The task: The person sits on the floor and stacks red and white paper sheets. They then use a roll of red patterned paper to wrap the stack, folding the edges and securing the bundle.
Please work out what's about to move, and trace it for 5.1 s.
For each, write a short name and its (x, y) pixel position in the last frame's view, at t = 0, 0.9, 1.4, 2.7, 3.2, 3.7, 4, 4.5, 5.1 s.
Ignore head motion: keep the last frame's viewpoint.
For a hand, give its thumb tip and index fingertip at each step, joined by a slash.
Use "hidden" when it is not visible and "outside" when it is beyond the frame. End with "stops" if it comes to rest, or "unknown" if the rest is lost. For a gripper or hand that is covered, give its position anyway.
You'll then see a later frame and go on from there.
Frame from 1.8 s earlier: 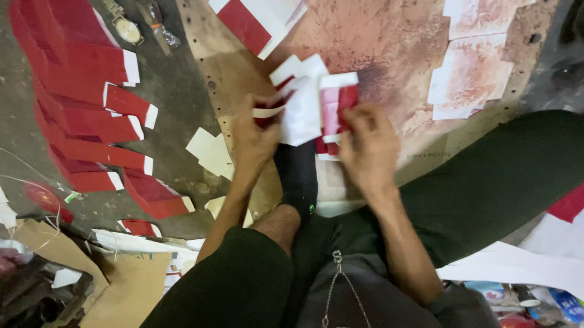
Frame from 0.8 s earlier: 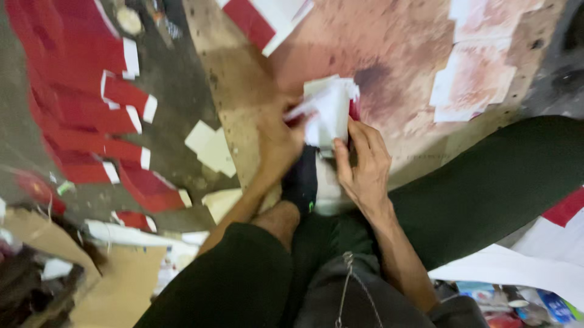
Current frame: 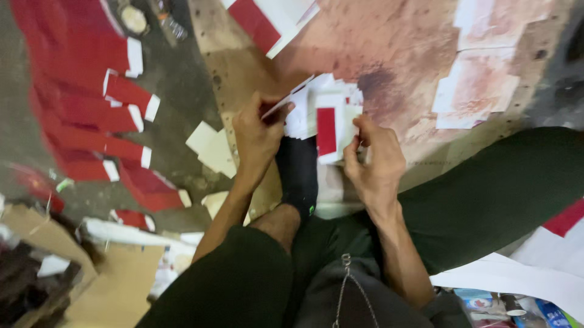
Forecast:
small bunch of unfolded red and white sheets: (294, 109) (327, 116) (315, 98) (319, 118) (316, 91) (329, 112) (317, 122) (337, 124) hidden
left hand: (282, 108)/(275, 100) (316, 106)/(307, 99) (312, 99)/(301, 98) (304, 124)/(295, 119) (307, 112)/(304, 107) (314, 120)/(305, 114) (314, 117)/(303, 108) (334, 132)/(323, 115) (335, 123)/(337, 102)
right hand: (351, 140)/(359, 119) (350, 138)/(354, 119) (344, 139)/(349, 127) (354, 134)/(365, 125) (340, 145)/(352, 126) (344, 137)/(352, 120) (338, 148)/(342, 131) (352, 139)/(360, 123) (356, 133)/(355, 93)

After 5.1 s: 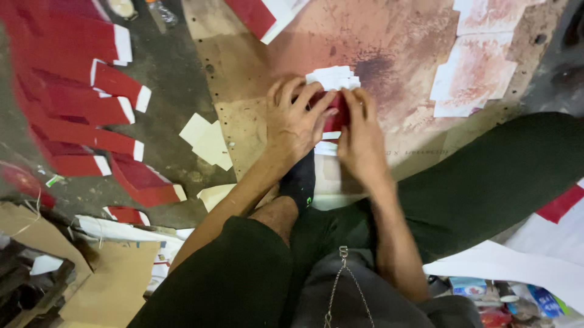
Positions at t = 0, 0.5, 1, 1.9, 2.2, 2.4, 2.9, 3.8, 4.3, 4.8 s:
thick bunch of unfolded red and white sheets: (265, 13) (265, 13) (283, 11) (326, 99) (323, 110) (317, 105) (324, 130) (321, 120) (316, 120) (323, 107)
left hand: (331, 114)/(333, 92) (320, 112)/(305, 61) (261, 32)/(227, 10) (305, 121)/(294, 88) (293, 125)/(302, 103) (286, 129)/(292, 110) (303, 145)/(306, 136) (301, 137)/(301, 130) (307, 123)/(297, 100) (300, 104)/(300, 84)
right hand: (353, 123)/(352, 82) (348, 31)/(357, 19) (308, 21)/(324, 8) (344, 119)/(357, 118) (329, 138)/(371, 90) (348, 206)/(354, 184) (344, 153)/(348, 140) (343, 149)/(347, 137) (348, 125)/(348, 111) (351, 114)/(354, 97)

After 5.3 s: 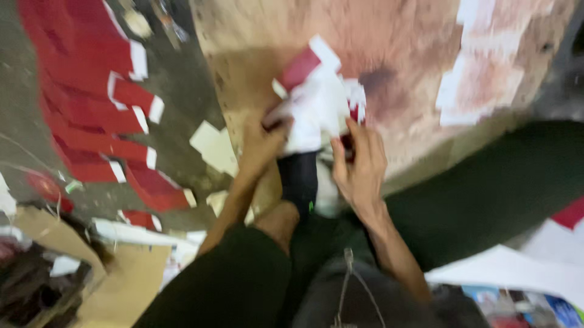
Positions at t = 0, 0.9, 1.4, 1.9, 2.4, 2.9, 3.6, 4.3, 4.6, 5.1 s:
thick bunch of unfolded red and white sheets: (310, 111) (303, 115) (317, 98) (298, 92) (319, 134) (317, 129) (320, 121) (321, 117) (315, 118) (315, 121)
left hand: (295, 125)/(292, 111) (277, 117)/(277, 98) (297, 114)/(298, 109) (273, 108)/(273, 91) (302, 128)/(299, 106) (303, 127)/(300, 109) (302, 115)/(294, 101) (302, 125)/(276, 100) (305, 106)/(290, 86) (300, 107)/(286, 83)
right hand: (344, 134)/(356, 113) (346, 121)/(364, 101) (337, 142)/(348, 122) (345, 144)/(342, 127) (348, 132)/(352, 109) (349, 126)/(354, 101) (345, 134)/(349, 120) (344, 135)/(347, 123) (348, 116)/(355, 95) (347, 122)/(353, 102)

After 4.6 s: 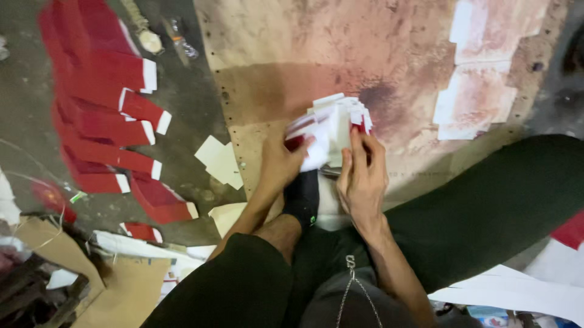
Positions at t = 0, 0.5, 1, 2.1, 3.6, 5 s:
thick bunch of unfolded red and white sheets: (315, 138) (315, 141) (314, 139) (305, 121) (315, 124) (297, 106)
left hand: (305, 127)/(290, 109) (300, 128)/(286, 106) (302, 133)/(294, 114) (299, 126)/(293, 117) (303, 132)/(290, 134) (302, 121)/(296, 113)
right hand: (346, 136)/(352, 116) (345, 142)/(350, 122) (342, 150)/(345, 132) (335, 166)/(339, 154) (325, 170)/(340, 150) (335, 161)/(344, 147)

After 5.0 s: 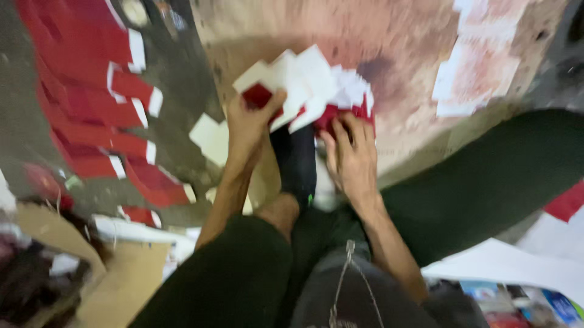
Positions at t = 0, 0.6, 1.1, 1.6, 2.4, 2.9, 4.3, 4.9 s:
stack of folded red and white paper sheets: (347, 108) (347, 108) (324, 105) (324, 120) (331, 91) (321, 119) (342, 106) (304, 97)
left hand: (293, 104)/(287, 96) (314, 113)/(300, 83) (318, 138)/(324, 102) (316, 145)/(325, 81) (328, 123)/(330, 118) (322, 125)/(324, 110) (330, 112)/(329, 94) (298, 121)/(293, 80)
right hand: (327, 144)/(335, 129) (335, 136)/(335, 123) (346, 81)/(353, 65) (339, 154)/(353, 124) (326, 119)/(359, 70) (360, 93)/(358, 83) (370, 103)/(373, 74) (284, 143)/(311, 86)

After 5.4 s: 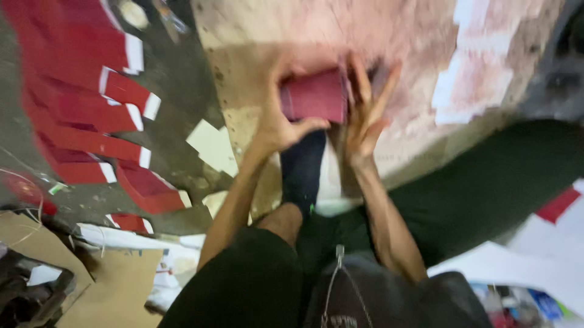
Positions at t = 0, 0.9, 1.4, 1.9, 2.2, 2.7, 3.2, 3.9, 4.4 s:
stack of folded red and white paper sheets: (315, 97) (328, 124) (321, 117) (321, 114) (330, 94) (322, 117) (330, 115) (332, 126) (347, 68)
left hand: (337, 123)/(299, 51) (310, 98)/(315, 93) (323, 123)/(318, 106) (318, 134)/(318, 110) (304, 116)/(313, 95) (317, 112)/(322, 95) (326, 120)/(327, 99) (327, 127)/(332, 109) (307, 90)/(320, 62)
right hand: (372, 128)/(391, 61) (328, 124)/(359, 89) (331, 123)/(339, 97) (341, 133)/(350, 102) (318, 147)/(376, 118) (336, 112)/(347, 87) (336, 114)/(345, 93) (342, 122)/(338, 101) (332, 89)/(347, 44)

